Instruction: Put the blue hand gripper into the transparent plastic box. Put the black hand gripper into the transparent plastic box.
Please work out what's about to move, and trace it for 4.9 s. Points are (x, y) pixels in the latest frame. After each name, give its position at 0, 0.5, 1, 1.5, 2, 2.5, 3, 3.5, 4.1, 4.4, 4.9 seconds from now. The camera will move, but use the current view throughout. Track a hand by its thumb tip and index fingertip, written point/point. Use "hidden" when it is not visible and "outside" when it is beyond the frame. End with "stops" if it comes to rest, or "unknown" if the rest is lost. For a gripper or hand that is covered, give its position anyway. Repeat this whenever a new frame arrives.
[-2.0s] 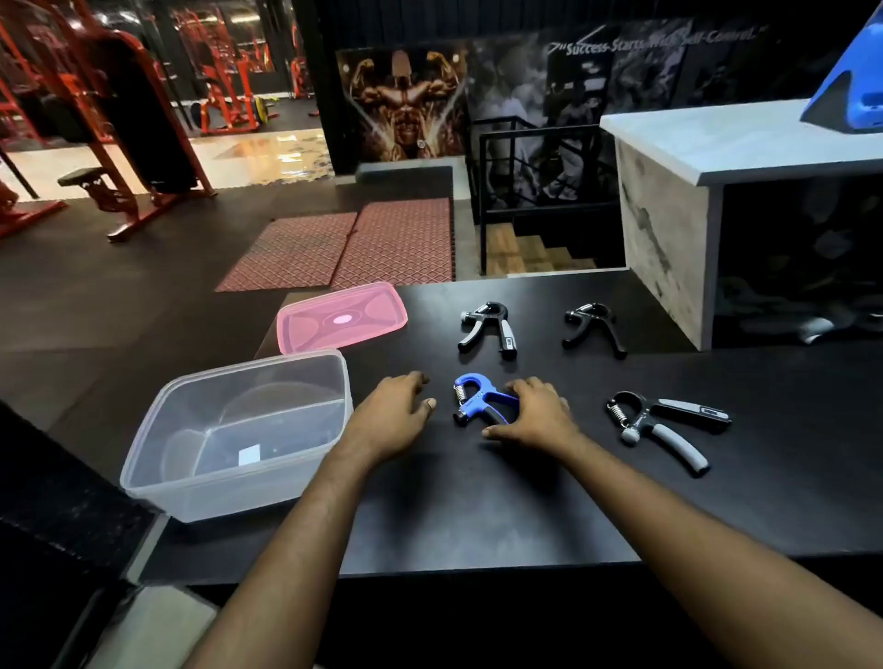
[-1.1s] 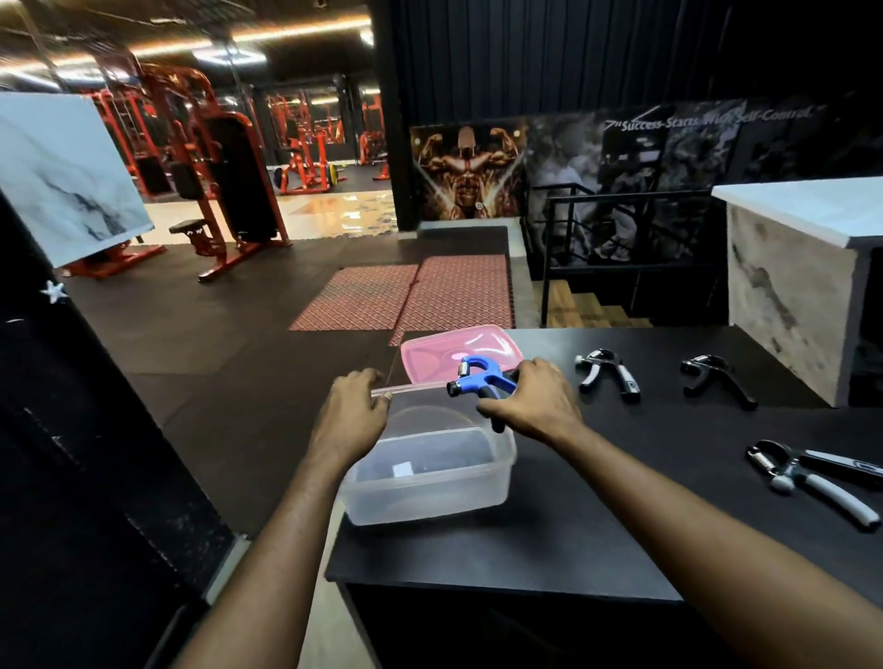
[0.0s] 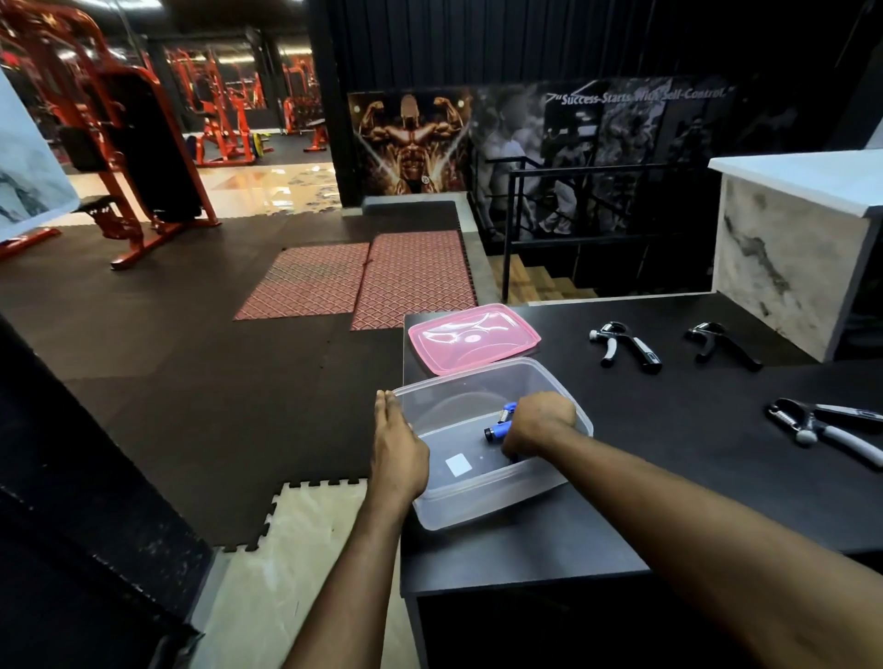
black hand gripper: (719, 341) (719, 341) (719, 341) (719, 341) (719, 341) (713, 332) (708, 342) (685, 318) (544, 342) (471, 407) (433, 449)
left hand: (401, 426)/(385, 390) (398, 431)/(387, 391) (476, 399)/(466, 371) (668, 400)/(663, 383) (667, 401)/(645, 381) (664, 404)/(639, 385) (663, 406)/(638, 388) (637, 370)/(617, 347) (446, 396)/(433, 374) (403, 439)/(389, 413) (401, 441)/(384, 411)
right hand: (517, 442)/(527, 432) (511, 440)/(514, 427) (586, 376)/(589, 378) (708, 402)/(710, 401) (726, 364)/(744, 356) (696, 339)/(744, 337) (703, 347)/(735, 347) (678, 328)/(705, 319) (536, 364)/(559, 342) (468, 423)/(488, 415) (429, 475)/(457, 467)

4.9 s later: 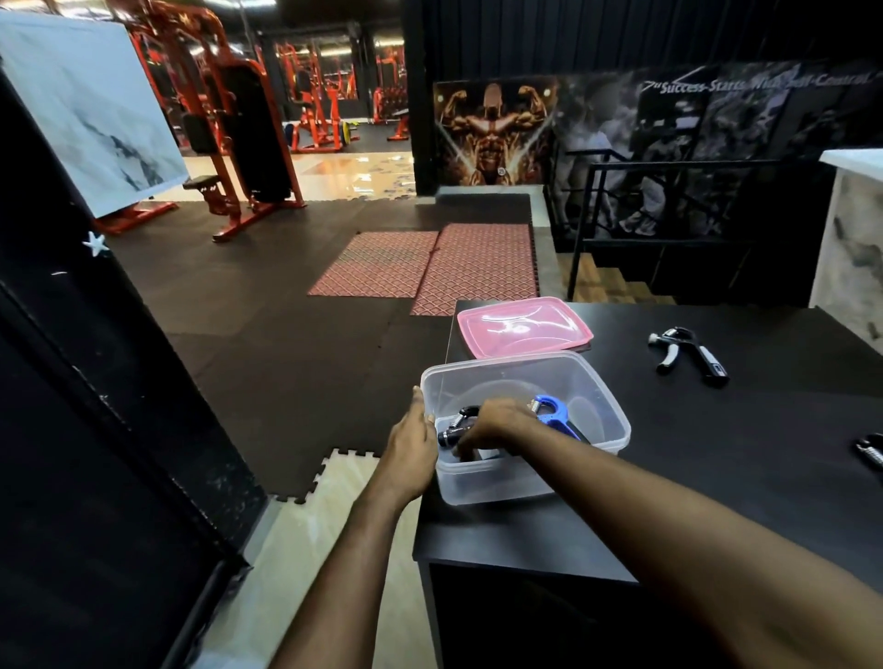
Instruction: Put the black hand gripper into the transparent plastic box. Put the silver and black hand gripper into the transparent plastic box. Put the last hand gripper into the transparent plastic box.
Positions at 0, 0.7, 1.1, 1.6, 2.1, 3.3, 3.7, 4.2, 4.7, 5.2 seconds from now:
silver and black hand gripper: (871, 450) (871, 450) (871, 450) (871, 450) outside (722, 359) (588, 352) (534, 410) (533, 416) (549, 417)
left hand: (430, 414)/(418, 384) (425, 418)/(431, 395) (513, 378)/(517, 364) (728, 422)/(728, 412) (752, 464)/(746, 433) (622, 361)/(625, 355) (470, 378)/(472, 371) (441, 409)/(425, 381) (440, 407)/(423, 378) (520, 381)/(516, 368)
right hand: (454, 452)/(483, 449) (469, 433)/(505, 437) (566, 366)/(579, 372) (784, 423)/(784, 413) outside (716, 363)/(748, 364) (582, 360)/(615, 361) (517, 407)/(557, 402) (537, 420)/(550, 413) (628, 350)/(633, 355)

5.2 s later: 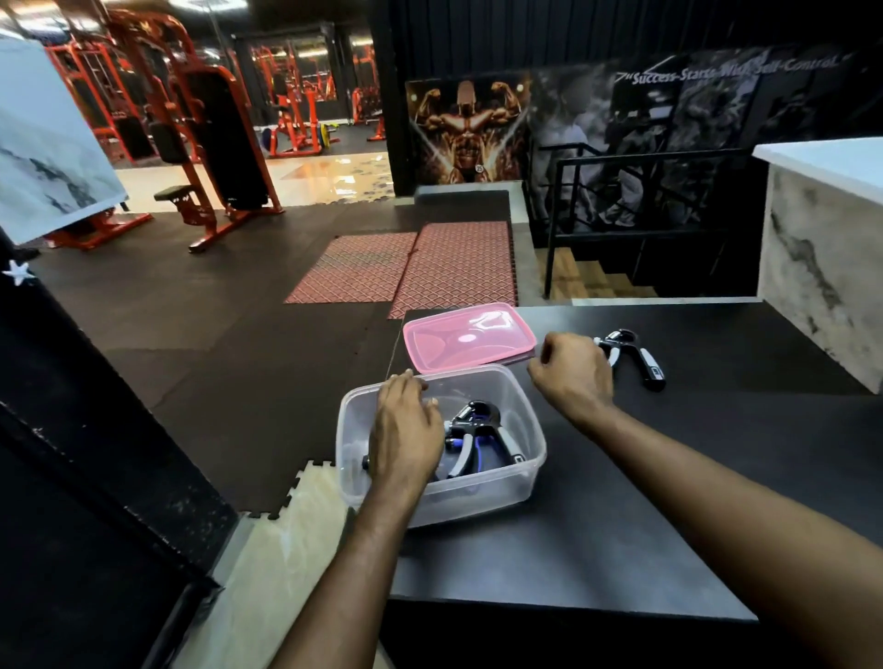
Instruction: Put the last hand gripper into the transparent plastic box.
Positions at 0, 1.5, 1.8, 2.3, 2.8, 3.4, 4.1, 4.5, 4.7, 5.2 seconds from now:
silver and black hand gripper: (477, 433) (477, 433) (477, 433) (477, 433) (477, 433) (477, 433) (477, 433) (477, 433) (470, 459) (468, 439)
silver and black hand gripper: (629, 353) (632, 356) (654, 341) (550, 332) (418, 413) (388, 445) (402, 450) (399, 449) (411, 453) (411, 453)
left hand: (433, 401)/(432, 388) (590, 416)/(571, 394) (589, 383)/(574, 362) (444, 380)/(441, 358) (344, 429)/(348, 398) (341, 427)/(344, 398) (341, 428)/(347, 395) stops
right hand: (547, 363)/(553, 367) (625, 354)/(650, 361) (644, 344)/(663, 364) (541, 341)/(559, 364) (384, 418)/(430, 428) (405, 457)/(417, 459) (447, 458)/(452, 447) (432, 465)/(440, 462) (432, 453)/(451, 445) (451, 472)/(473, 417)

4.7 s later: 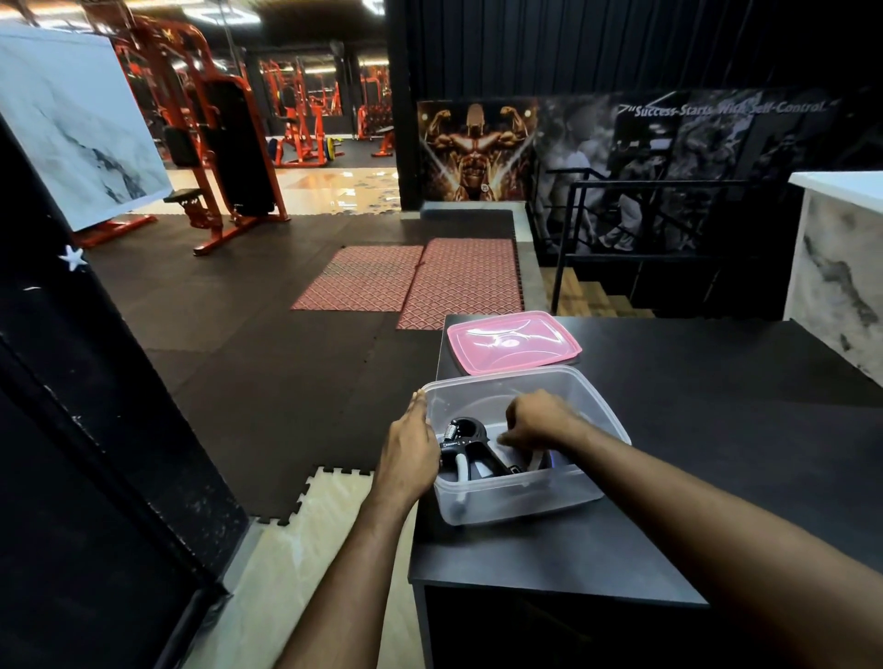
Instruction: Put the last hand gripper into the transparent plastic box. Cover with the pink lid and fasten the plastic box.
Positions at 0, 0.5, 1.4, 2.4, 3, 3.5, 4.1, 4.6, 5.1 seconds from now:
silver and black hand gripper: (535, 455) (530, 436) (530, 435) (545, 440) (545, 440) (545, 440) (545, 440) hidden hidden
pink plastic lid: (512, 343) (512, 343) (512, 343) (512, 343) (510, 343) (523, 330) (507, 330) (506, 414) (515, 418)
left hand: (423, 418)/(424, 385) (422, 416)/(430, 387) (424, 418)/(431, 387) (473, 338)/(471, 339) (487, 390)/(481, 369) (475, 332)/(477, 326) (416, 261)/(422, 259) (419, 391)/(411, 395) (423, 404)/(422, 402)
right hand: (503, 448)/(519, 441) (521, 466)/(536, 415) (525, 470)/(550, 412) (558, 331)/(565, 339) (569, 356)/(562, 344) (580, 328)/(578, 321) (582, 275)/(587, 257) (565, 352)/(568, 345) (570, 370)/(581, 351)

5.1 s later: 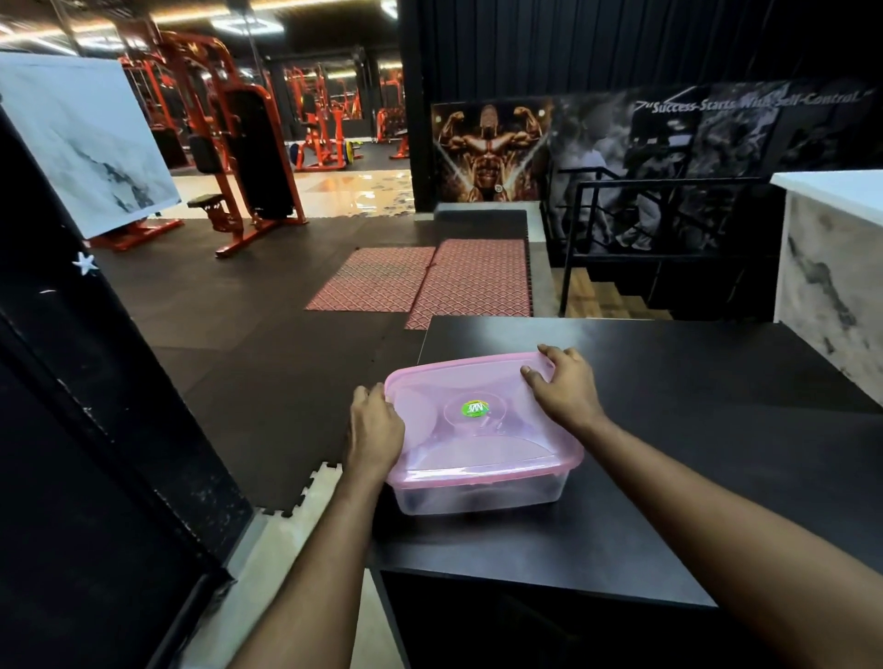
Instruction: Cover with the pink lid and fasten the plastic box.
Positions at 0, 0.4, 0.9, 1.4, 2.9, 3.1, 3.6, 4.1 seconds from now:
pink plastic lid: (477, 417) (478, 416) (478, 417) (478, 419) (478, 426) (479, 426) (479, 420) (498, 413)
left hand: (380, 401)/(382, 399) (389, 397)/(385, 396) (388, 393)/(381, 402) (404, 373)/(404, 382) (407, 372)/(410, 384) (409, 370)/(410, 385) (406, 362)/(402, 374) (414, 370)/(399, 394)
right hand: (525, 371)/(540, 352) (524, 371)/(541, 357) (534, 368)/(548, 376) (521, 357)/(527, 366) (517, 358)/(521, 380) (512, 356)/(516, 372) (502, 347)/(514, 359) (563, 363)/(577, 395)

